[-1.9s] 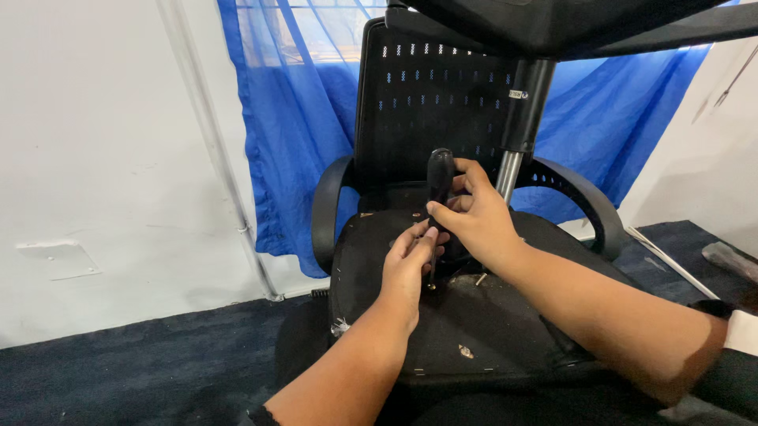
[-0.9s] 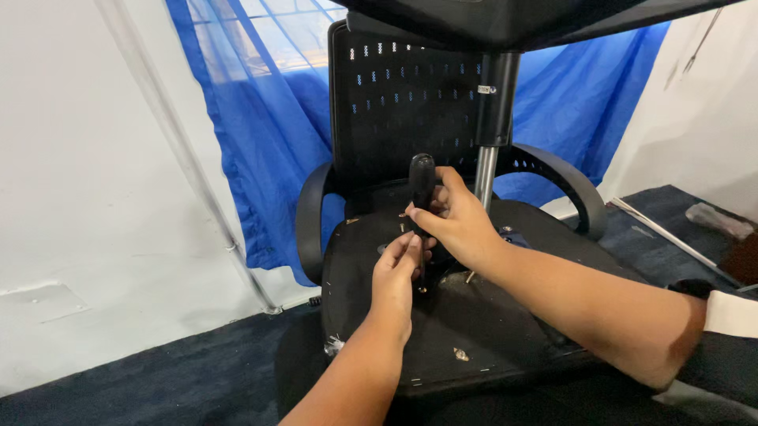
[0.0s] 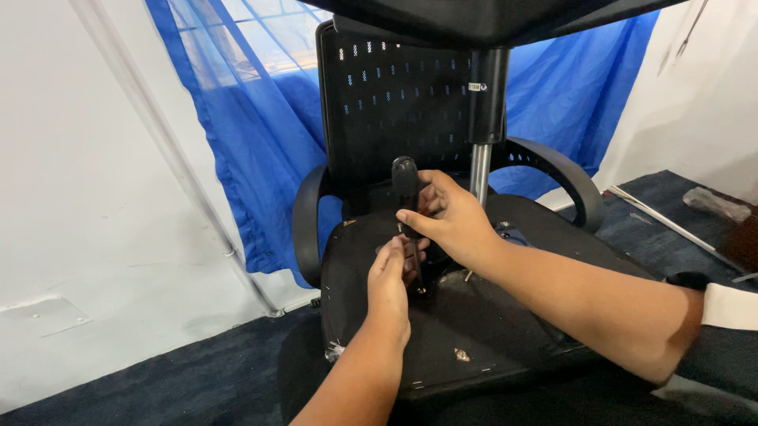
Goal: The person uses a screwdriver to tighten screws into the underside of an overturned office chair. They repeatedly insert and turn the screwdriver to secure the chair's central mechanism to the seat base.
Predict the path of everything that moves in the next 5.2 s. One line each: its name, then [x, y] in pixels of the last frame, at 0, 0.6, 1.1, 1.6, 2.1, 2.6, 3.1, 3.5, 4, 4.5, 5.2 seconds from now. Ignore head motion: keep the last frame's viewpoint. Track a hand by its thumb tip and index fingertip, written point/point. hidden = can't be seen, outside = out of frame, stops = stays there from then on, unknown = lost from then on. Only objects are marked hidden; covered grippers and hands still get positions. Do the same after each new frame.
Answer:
left hand: [399, 241]/[416, 236] [412, 241]/[417, 234] [415, 245]/[420, 240] [416, 252]/[419, 237] [419, 253]/[418, 235] [418, 249]/[418, 236] [401, 237]/[418, 238] [405, 239]/[417, 238] stops
right hand: [402, 216]/[409, 183] [405, 212]/[411, 185] [402, 221]/[417, 178] [405, 219]/[418, 181] [409, 217]/[420, 180] [406, 220]/[418, 182] [405, 220]/[399, 199] [403, 222]/[409, 201] [402, 223]/[406, 204] [412, 221]/[410, 197] [414, 215]/[408, 192]

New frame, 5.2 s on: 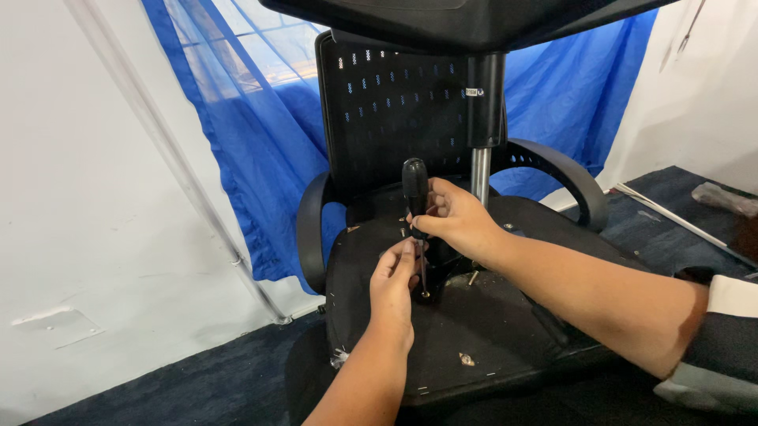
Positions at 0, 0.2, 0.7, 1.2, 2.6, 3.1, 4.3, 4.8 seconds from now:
left hand: [409, 244]/[420, 240] [408, 244]/[420, 240] [409, 245]/[420, 240] [408, 244]/[420, 240] [393, 226]/[389, 210] [409, 220]/[398, 213] [403, 227]/[399, 224] [402, 229]/[399, 224]

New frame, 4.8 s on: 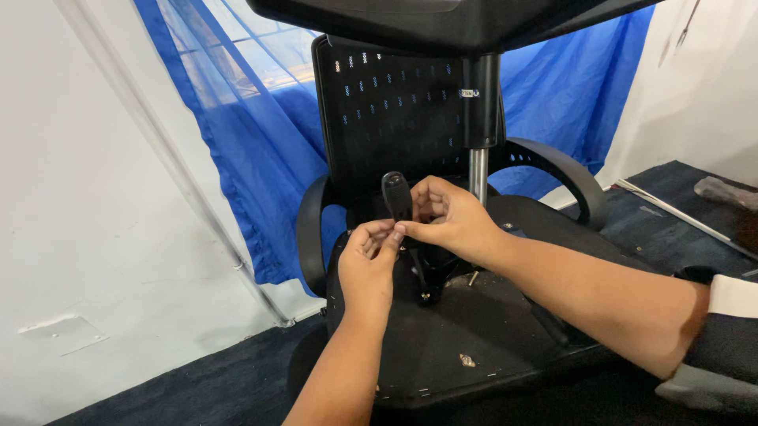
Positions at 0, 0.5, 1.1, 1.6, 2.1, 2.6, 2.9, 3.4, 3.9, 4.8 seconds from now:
black-handled screwdriver: [402, 212] [399, 212] [402, 208] [405, 203] stops
left hand: [400, 230]/[397, 226] [398, 232]/[395, 225] [403, 230]/[397, 226] [406, 219]/[401, 215] [394, 202]/[388, 180] [388, 207]/[389, 185] [392, 209]/[394, 191] [401, 210]/[399, 192] [405, 214]/[397, 196] [405, 219]/[396, 200]
right hand: [403, 228]/[405, 207] [403, 228]/[409, 196] [406, 220]/[414, 199] [403, 214]/[406, 191] [406, 207]/[406, 183] [409, 213]/[405, 179] [409, 209]/[410, 173] [411, 207]/[402, 172] [407, 210]/[399, 170] [406, 216]/[402, 179]

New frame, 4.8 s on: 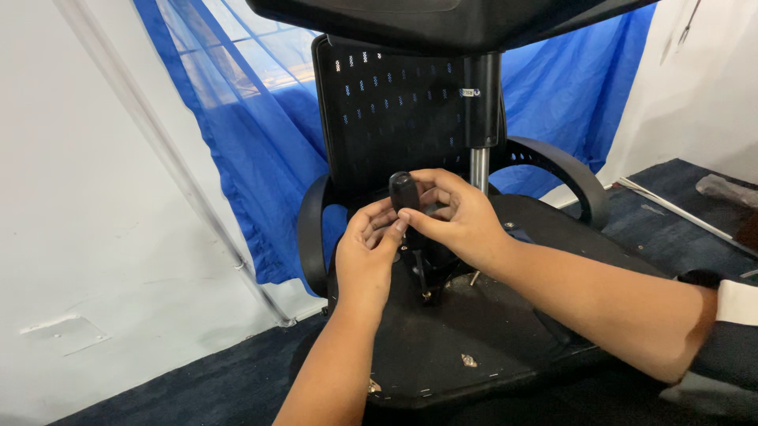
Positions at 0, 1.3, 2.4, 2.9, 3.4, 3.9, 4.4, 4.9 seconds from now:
black-handled screwdriver: [406, 202] [408, 205] [406, 210] [406, 212] stops
left hand: [405, 220]/[396, 201] [405, 217]/[398, 203] [393, 209]/[394, 198] stops
right hand: [406, 217]/[403, 180] [405, 217]/[411, 186] [413, 201]/[406, 178] [417, 194]/[408, 182] [412, 194]/[408, 185] [408, 207]/[405, 185] stops

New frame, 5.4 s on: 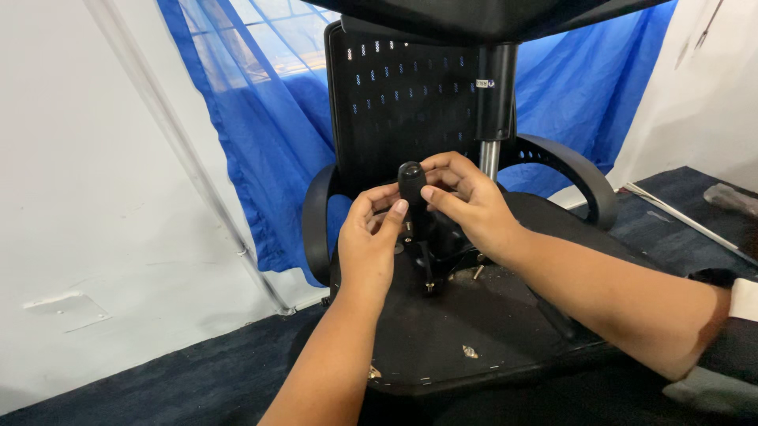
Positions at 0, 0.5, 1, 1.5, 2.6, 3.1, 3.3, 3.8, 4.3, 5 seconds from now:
right hand: [426, 190]/[419, 171] [421, 196]/[410, 173] [418, 195]/[412, 176] [421, 191]/[410, 172] [413, 201]/[418, 173] [411, 208]/[419, 173] stops

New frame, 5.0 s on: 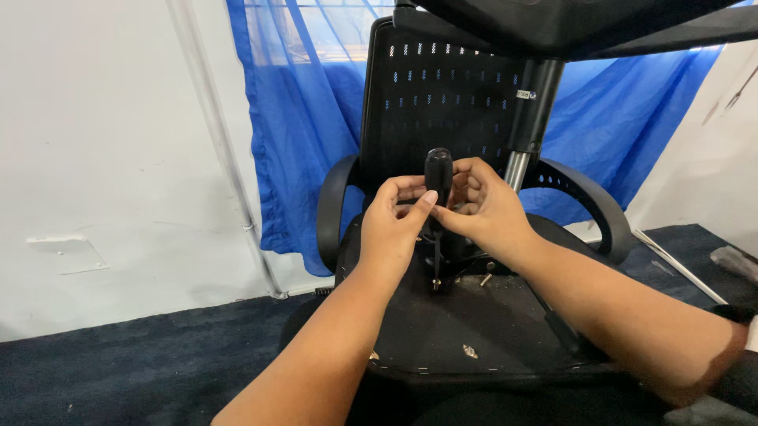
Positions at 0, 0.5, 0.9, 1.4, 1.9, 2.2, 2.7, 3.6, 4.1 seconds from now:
left hand: [432, 196]/[426, 181] [435, 198]/[429, 182] [433, 197]/[427, 182] [435, 201]/[427, 187] [439, 203]/[432, 189] [435, 204]/[430, 189] [434, 205]/[428, 190] [431, 211]/[431, 201] [430, 210]/[432, 201]

